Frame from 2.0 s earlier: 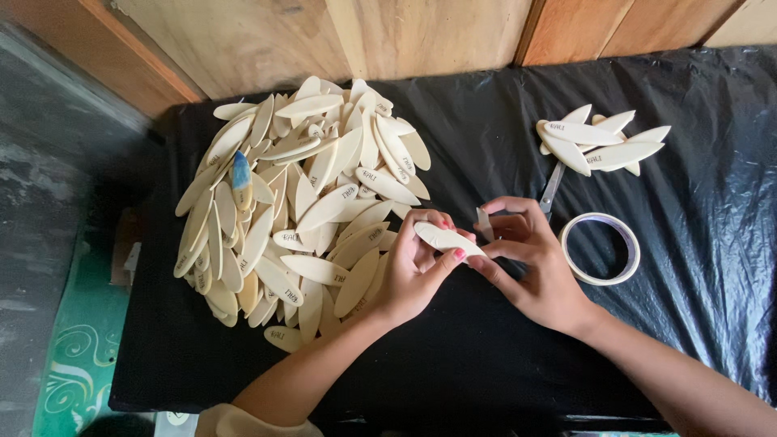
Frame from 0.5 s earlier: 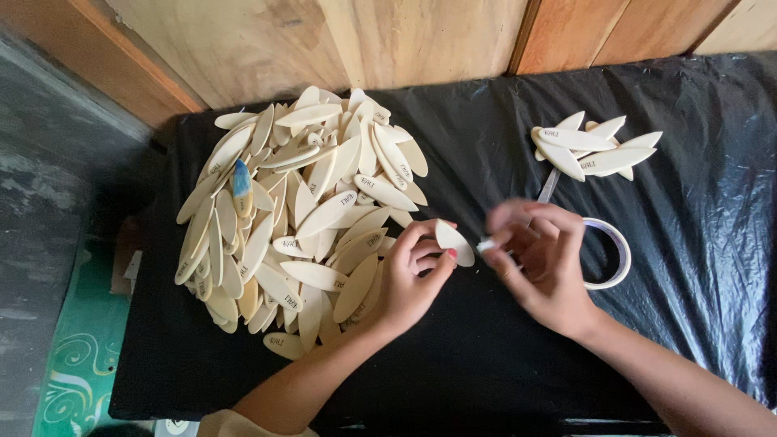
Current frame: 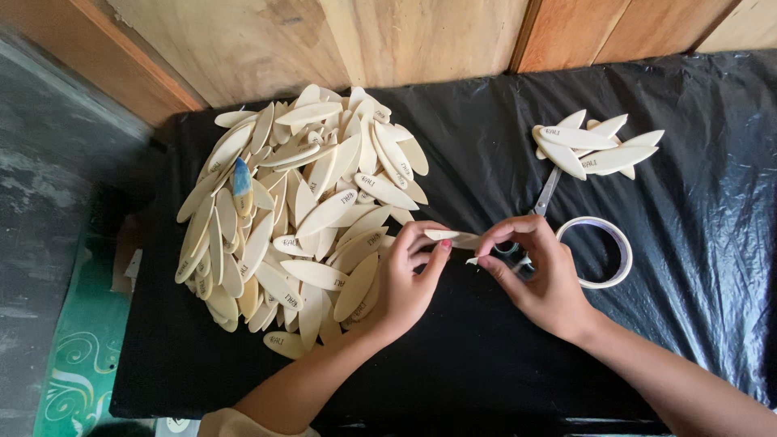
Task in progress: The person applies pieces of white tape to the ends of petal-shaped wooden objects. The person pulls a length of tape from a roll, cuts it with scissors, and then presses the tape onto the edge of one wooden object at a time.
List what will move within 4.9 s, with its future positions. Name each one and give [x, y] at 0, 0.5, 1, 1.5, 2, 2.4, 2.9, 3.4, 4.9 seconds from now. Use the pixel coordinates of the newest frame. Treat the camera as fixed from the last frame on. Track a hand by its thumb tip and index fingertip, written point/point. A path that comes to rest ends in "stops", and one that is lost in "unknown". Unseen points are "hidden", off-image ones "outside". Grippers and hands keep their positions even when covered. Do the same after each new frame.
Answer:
petal-shaped wooden piece: [452, 238] [475, 229] [471, 254] [468, 260] [468, 260] [467, 260] [467, 254] [470, 254] [475, 242]
left hand: [446, 244]/[443, 228] [456, 255]/[463, 230] [463, 257]/[478, 240] [462, 257]/[477, 240] [462, 257]/[474, 239] [462, 256]/[475, 238] [471, 265]/[477, 240] [468, 265]/[474, 239] [461, 254]/[462, 240]
right hand: [483, 260]/[494, 234] [490, 250]/[492, 223] [486, 259]/[482, 224] [481, 263]/[478, 238] [479, 265]/[474, 240] [479, 265]/[475, 241] [478, 264]/[474, 240] [475, 266]/[471, 243] [482, 253]/[495, 254]

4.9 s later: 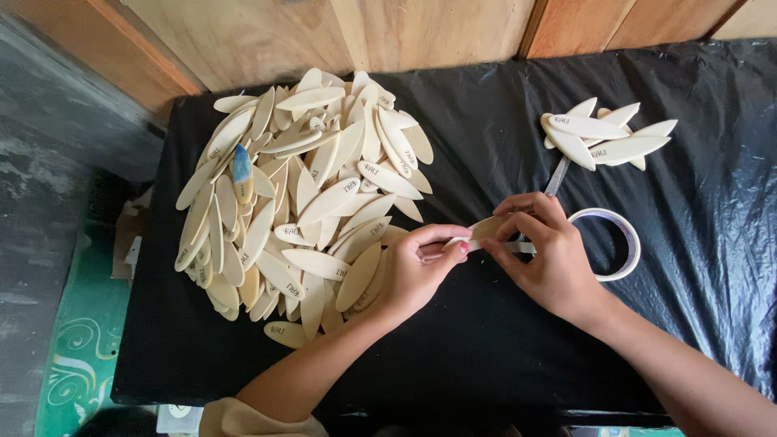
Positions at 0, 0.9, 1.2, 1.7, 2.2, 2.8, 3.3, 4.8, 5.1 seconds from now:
petal-shaped wooden piece: [481, 232] [475, 236] [469, 235] [465, 235] [465, 235] [473, 229] [473, 229] [480, 224] [479, 224]

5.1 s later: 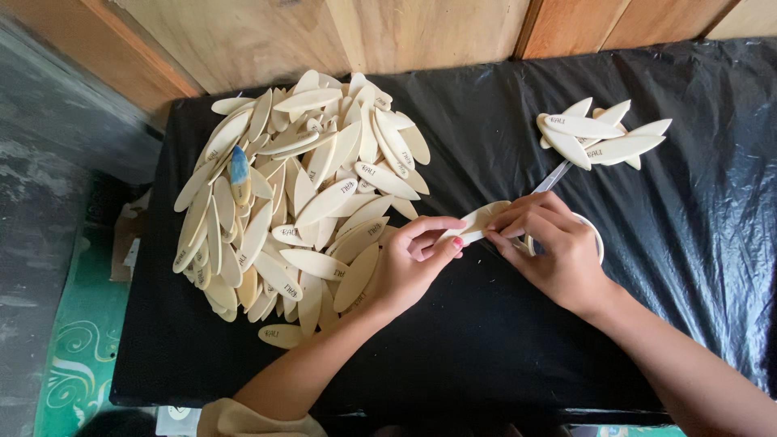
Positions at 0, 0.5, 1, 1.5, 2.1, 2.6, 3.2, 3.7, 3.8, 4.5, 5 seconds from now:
petal-shaped wooden piece: [475, 223] [470, 233] [463, 244] [460, 244] [457, 249] [459, 243] [462, 240] [460, 243] stops
left hand: [462, 244]/[461, 225] [466, 251]/[473, 234] [467, 254]/[475, 236] [467, 254]/[474, 236] [469, 254]/[474, 231] [461, 250]/[472, 223] stops
right hand: [492, 234]/[502, 240] [486, 242]/[495, 250] [484, 246]/[498, 250] [483, 248]/[496, 251] [481, 249]/[496, 250] [476, 256]/[483, 256] [486, 251]/[488, 247] [490, 243]/[495, 243] [490, 242]/[495, 243] [491, 248]/[496, 247] [484, 254]/[487, 250]

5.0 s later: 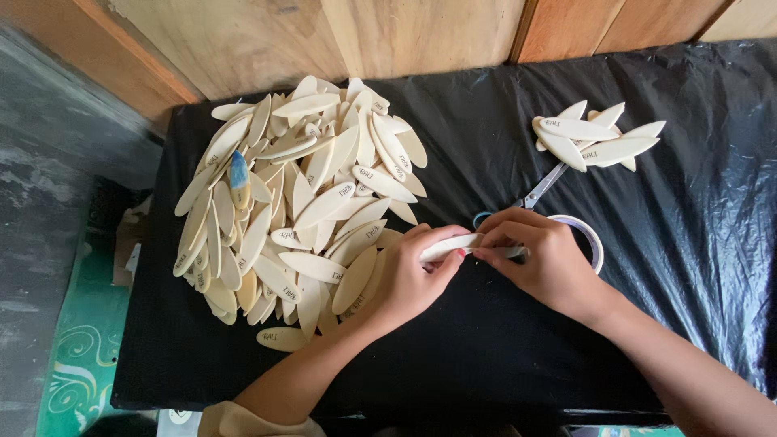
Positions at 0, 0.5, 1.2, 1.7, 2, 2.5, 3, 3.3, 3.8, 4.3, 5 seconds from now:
petal-shaped wooden piece: [453, 246] [451, 244] [453, 246] [457, 252] [455, 256] [453, 255] [450, 257] [449, 256] [448, 257] stops
left hand: [462, 251]/[463, 227] [459, 247]/[460, 227] [463, 251]/[460, 228] [468, 260]/[465, 235] [466, 264]/[471, 242] [471, 255]/[470, 239] [468, 258]/[467, 241] [469, 258]/[463, 243] [467, 259]/[462, 247] [470, 261]/[464, 251] [471, 263]/[466, 253]
right hand: [479, 255]/[482, 251] [492, 250]/[493, 243] [495, 249]/[499, 241] [491, 254]/[494, 248] [487, 262]/[491, 256] [487, 259]/[490, 253] [487, 260]/[488, 250] [486, 262]/[486, 252] [485, 258]/[484, 250] [482, 260]/[485, 254] [483, 263]/[486, 259]

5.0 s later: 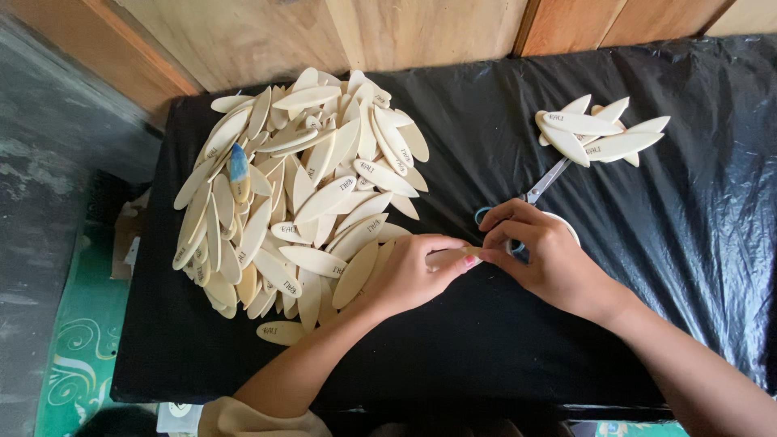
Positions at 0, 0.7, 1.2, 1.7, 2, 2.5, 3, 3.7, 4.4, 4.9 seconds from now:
petal-shaped wooden piece: [448, 257] [448, 258] [449, 260] [448, 255] [447, 259] [446, 256] [445, 264] [430, 237] [400, 258] [374, 202]
left hand: [472, 258]/[467, 248] [476, 260]/[469, 246] [478, 267]/[465, 248] [473, 258]/[464, 247] [471, 259]/[463, 250] [468, 256]/[464, 249] [478, 263]/[465, 260] [452, 235]/[451, 229] [411, 238]/[412, 250] [391, 187]/[396, 154]
right hand: [484, 257]/[487, 254] [486, 255]/[490, 250] [484, 262]/[486, 256] [487, 252]/[487, 252] [484, 264]/[484, 259] [483, 260]/[476, 251] [480, 268]/[480, 265] [488, 254]/[486, 252] [447, 252]/[448, 246] [361, 273]/[365, 265]

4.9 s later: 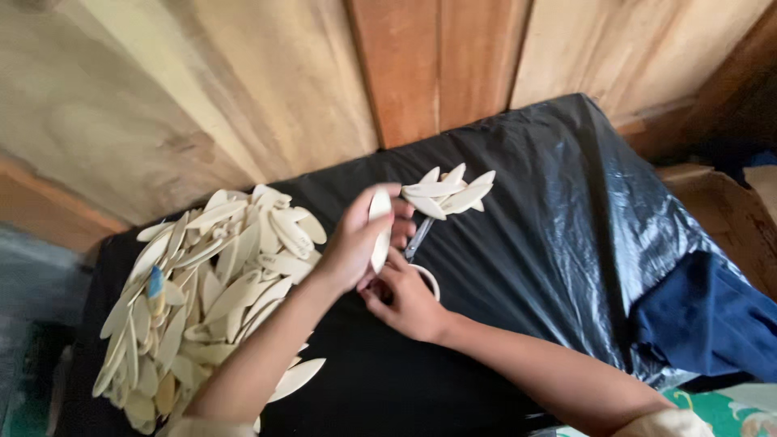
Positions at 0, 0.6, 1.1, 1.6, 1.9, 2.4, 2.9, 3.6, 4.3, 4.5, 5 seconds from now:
petal-shaped wooden piece: [380, 228] [565, 167] stops
roll of white tape: [413, 288] [413, 288] [413, 288] [499, 298] [497, 301] [517, 261] [632, 172] [616, 271] stops
left hand: [393, 217]/[399, 189] [411, 182]/[417, 163] [430, 271]/[431, 251] [448, 271]/[444, 260] [443, 260]/[442, 264] [446, 263]/[433, 294] [442, 273]/[434, 298] [436, 262]/[425, 279] [450, 277]/[442, 277] [455, 281]/[450, 279] [381, 247]/[371, 235]
right hand: [363, 296]/[368, 288] [363, 297]/[359, 289] [445, 274]/[432, 266] [490, 281]/[469, 244] [481, 277]/[466, 259] [521, 229]/[512, 220] [643, 189]/[643, 161] [588, 239]/[565, 224] [477, 276]/[468, 248] [470, 277]/[468, 271] [474, 277]/[468, 275]

